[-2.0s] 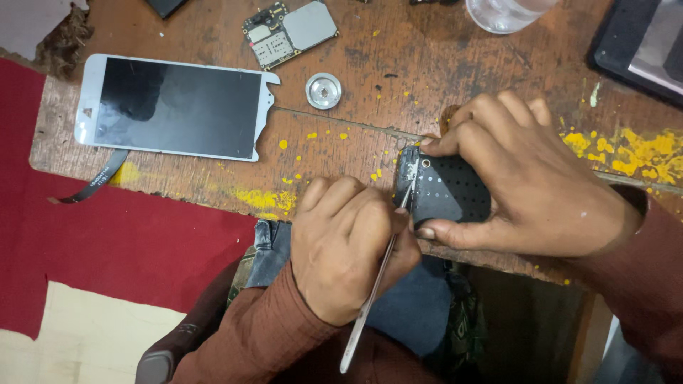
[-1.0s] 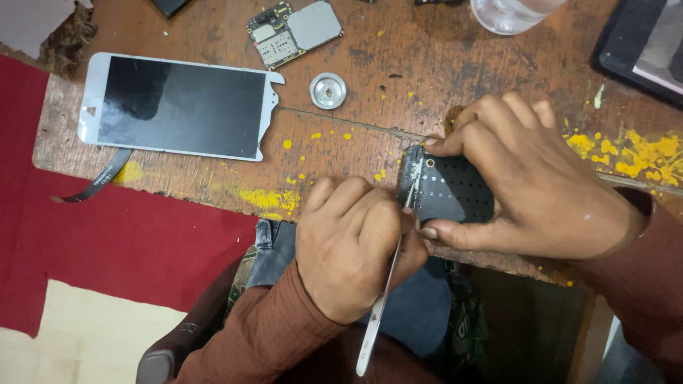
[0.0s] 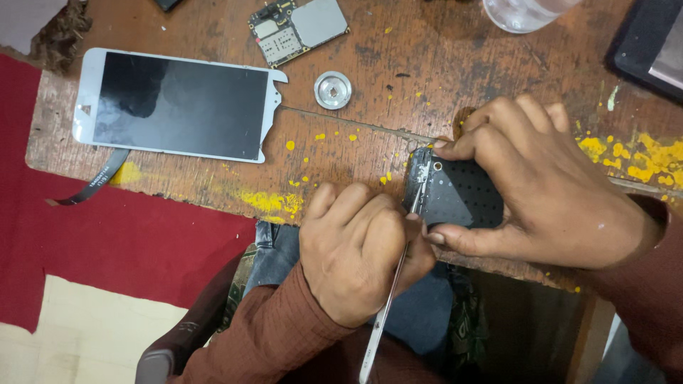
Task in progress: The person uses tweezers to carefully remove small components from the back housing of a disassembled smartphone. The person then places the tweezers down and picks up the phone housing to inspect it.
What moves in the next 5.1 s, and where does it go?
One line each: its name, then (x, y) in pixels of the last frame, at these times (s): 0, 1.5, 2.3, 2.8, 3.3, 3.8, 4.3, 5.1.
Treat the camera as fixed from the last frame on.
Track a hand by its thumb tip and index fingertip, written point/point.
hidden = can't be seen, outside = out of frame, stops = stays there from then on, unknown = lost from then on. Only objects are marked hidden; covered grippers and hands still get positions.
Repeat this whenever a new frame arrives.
metal tweezers: (395, 283) (399, 285) (399, 286) (396, 282) (393, 281) (401, 252) (405, 216) (375, 324)
black dotted phone housing: (491, 196) (491, 197) (492, 197) (492, 195) (489, 196) (474, 195) (475, 197) (475, 202)
left hand: (416, 225)/(397, 239) (431, 229)/(401, 237) (429, 227)/(402, 234) (413, 212)/(395, 230) (418, 217)/(399, 230) (421, 210)/(403, 223) (422, 188)/(405, 192) (400, 301)/(391, 295)
right hand: (441, 243)/(448, 150) (441, 245)/(450, 150) (438, 245)/(446, 149) (438, 241)/(449, 147) (434, 243)/(444, 147) (441, 228)/(446, 146) (436, 179)/(430, 133) (445, 144)/(437, 122)

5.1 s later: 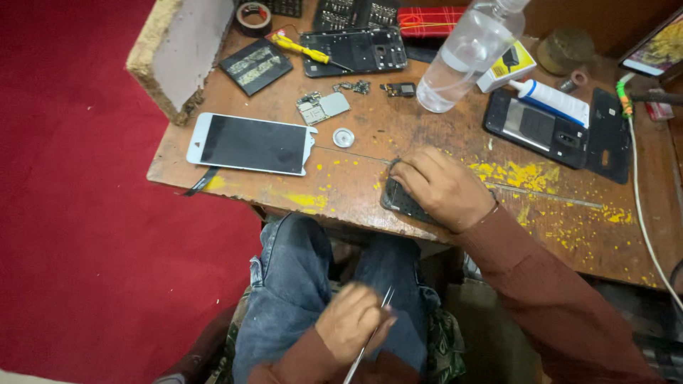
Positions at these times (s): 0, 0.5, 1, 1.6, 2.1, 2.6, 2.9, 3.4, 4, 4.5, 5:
metal tweezers: (367, 339) (347, 297) (355, 304) hidden hidden hidden hidden hidden (307, 179) (317, 193) (319, 212)
left hand: (386, 317)/(378, 311) (358, 284)/(352, 286) (369, 289)/(362, 287) (378, 289)/(368, 287) (374, 283)/(366, 280) (379, 283)/(373, 279) (392, 277)/(385, 273) (360, 260)/(342, 262) (367, 172)/(354, 175) (373, 193)/(363, 190) (360, 207)/(352, 201)
right hand: (407, 184)/(400, 169) (402, 177)/(403, 167) (430, 153)/(430, 157) (389, 134)/(394, 126) (390, 137)/(402, 129) (415, 194)/(414, 164) (414, 191)/(419, 170) (401, 193)/(385, 156) (403, 201)/(369, 164) (406, 213)/(373, 174) (401, 203)/(367, 161)

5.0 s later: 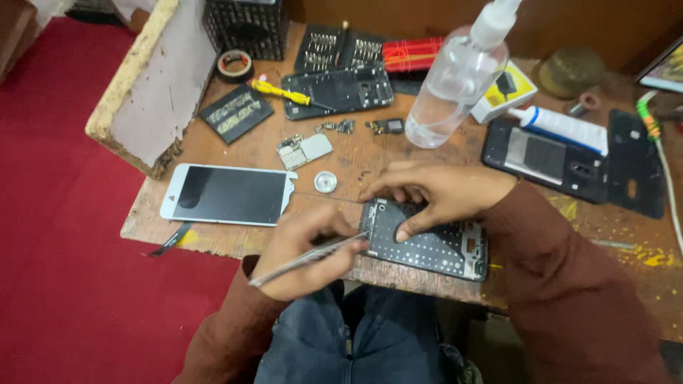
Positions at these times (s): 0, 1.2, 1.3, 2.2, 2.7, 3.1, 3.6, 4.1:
metal tweezers: (309, 258) (320, 257) (324, 256) (320, 260) (323, 259) (323, 258) (327, 265) (333, 265)
left hand: (353, 251)/(346, 244) (359, 262)/(351, 251) (357, 257)/(351, 248) (360, 260)/(351, 246) (362, 259)/(354, 245) (363, 255)/(355, 245) (365, 261)/(354, 253) (369, 263)/(359, 248)
right hand: (401, 243)/(362, 199) (400, 245)/(368, 206) (401, 243)/(369, 205) (401, 245)/(384, 204) (397, 247)/(387, 209) (399, 251)/(387, 211) unknown

